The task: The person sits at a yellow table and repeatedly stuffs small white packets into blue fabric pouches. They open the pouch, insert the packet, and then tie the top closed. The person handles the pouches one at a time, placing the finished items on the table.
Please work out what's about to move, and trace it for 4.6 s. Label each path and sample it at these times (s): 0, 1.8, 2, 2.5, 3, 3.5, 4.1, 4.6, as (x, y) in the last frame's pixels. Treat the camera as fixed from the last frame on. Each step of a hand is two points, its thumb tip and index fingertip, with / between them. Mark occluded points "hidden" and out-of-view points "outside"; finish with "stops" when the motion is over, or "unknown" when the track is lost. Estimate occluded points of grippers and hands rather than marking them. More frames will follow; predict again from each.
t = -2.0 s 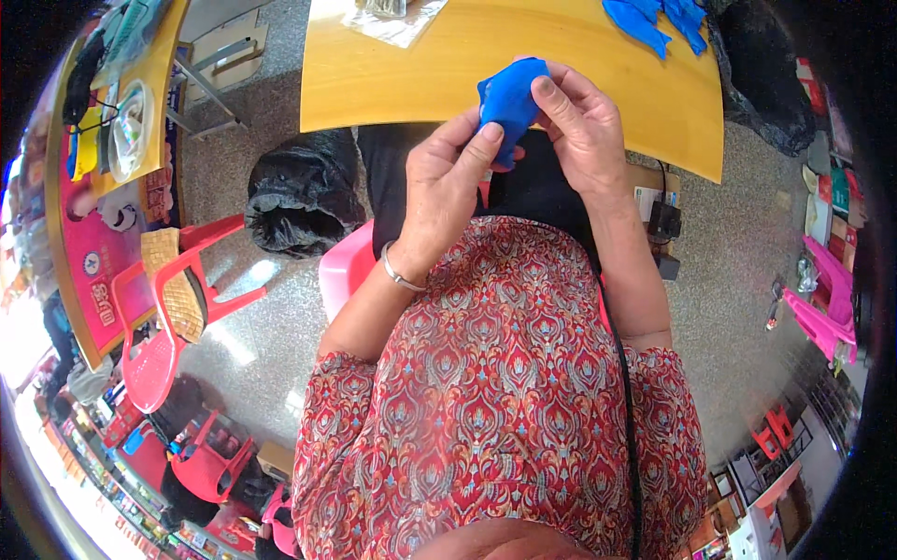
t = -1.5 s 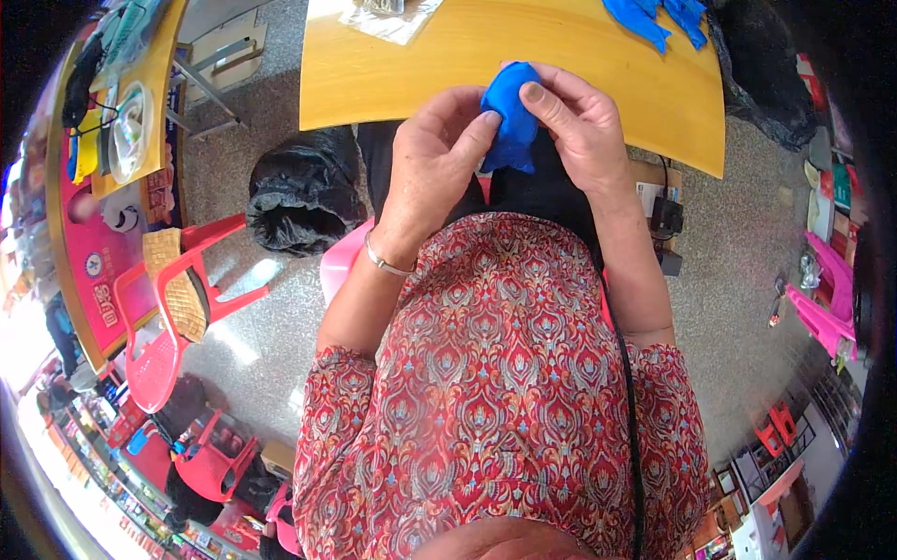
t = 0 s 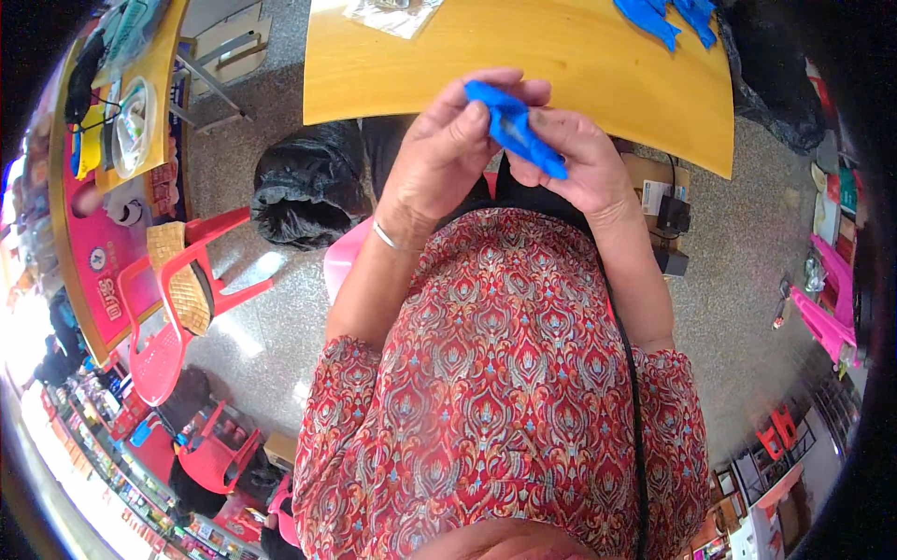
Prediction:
blue fish-shaped fabric pouch: (514, 129) (501, 128) (507, 126) (513, 133) (511, 127) (509, 123) (551, 88) (550, 77)
left hand: (471, 92)/(509, 78) (483, 128)/(492, 87) (479, 115)/(494, 90) (496, 119)/(503, 100) (487, 116)/(494, 98) (495, 116)/(491, 93) (396, 100)/(426, 94) (494, 121)/(512, 119)
right hand: (541, 110)/(516, 140) (530, 140)/(536, 126) (534, 128)/(542, 117) (532, 136)/(540, 118) (544, 132)/(546, 113) (546, 138)/(552, 121) (559, 110)/(569, 92) (559, 87)/(566, 78)

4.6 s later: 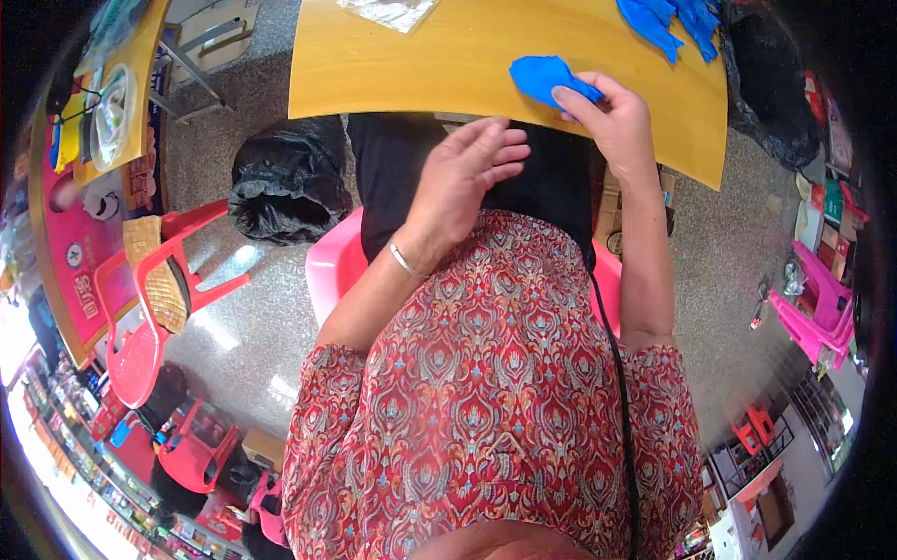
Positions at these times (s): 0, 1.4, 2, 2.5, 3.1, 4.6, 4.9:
blue fish-shaped fabric pouch: (548, 80) (538, 85) (520, 117) (515, 115) (524, 118) (514, 116) (513, 110)
left hand: (489, 121)/(506, 119) (414, 114)/(424, 109) (507, 76)/(532, 83) (484, 81)/(530, 81) (505, 102)/(522, 85) (476, 93)/(474, 74) (483, 98)/(478, 70)
right hand: (558, 91)/(564, 82) (559, 63)/(558, 53) (534, 76)/(525, 62) (532, 121)/(532, 77) (551, 118)/(555, 90) (559, 131)/(563, 120) (527, 135)/(540, 114)

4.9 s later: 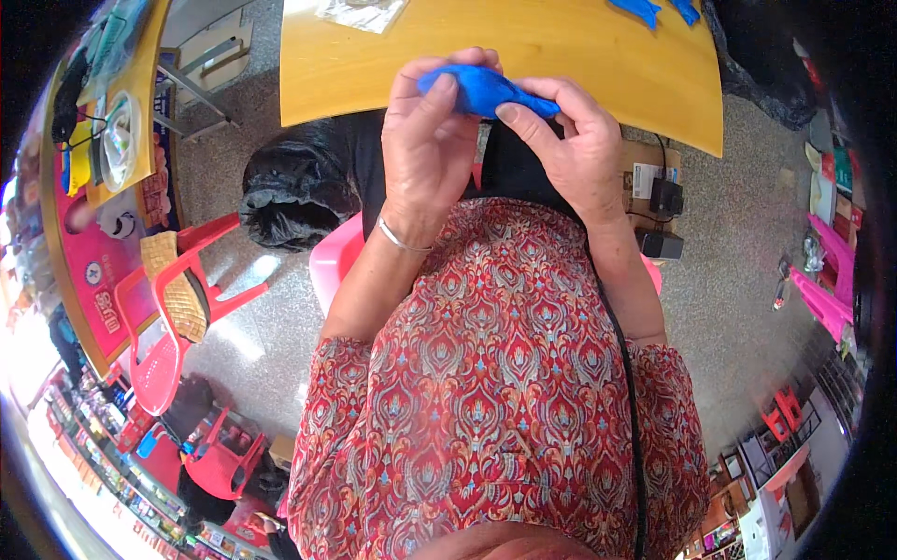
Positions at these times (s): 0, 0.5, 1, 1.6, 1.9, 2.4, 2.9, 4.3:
blue fish-shaped fabric pouch: (484, 91) (494, 102) (497, 95) outside outside stops
left hand: (451, 83)/(445, 58) (453, 79)/(461, 67) (472, 92)/(469, 75) (424, 82)/(425, 69) (386, 114)/(390, 103) (394, 112)/(394, 102) (410, 125)/(412, 116) (376, 317)/(328, 300)
right hand: (503, 115)/(515, 93) (524, 102)/(526, 91) (521, 110)/(521, 87) (609, 13)/(611, 2) outside outside outside (553, 90)/(537, 75)

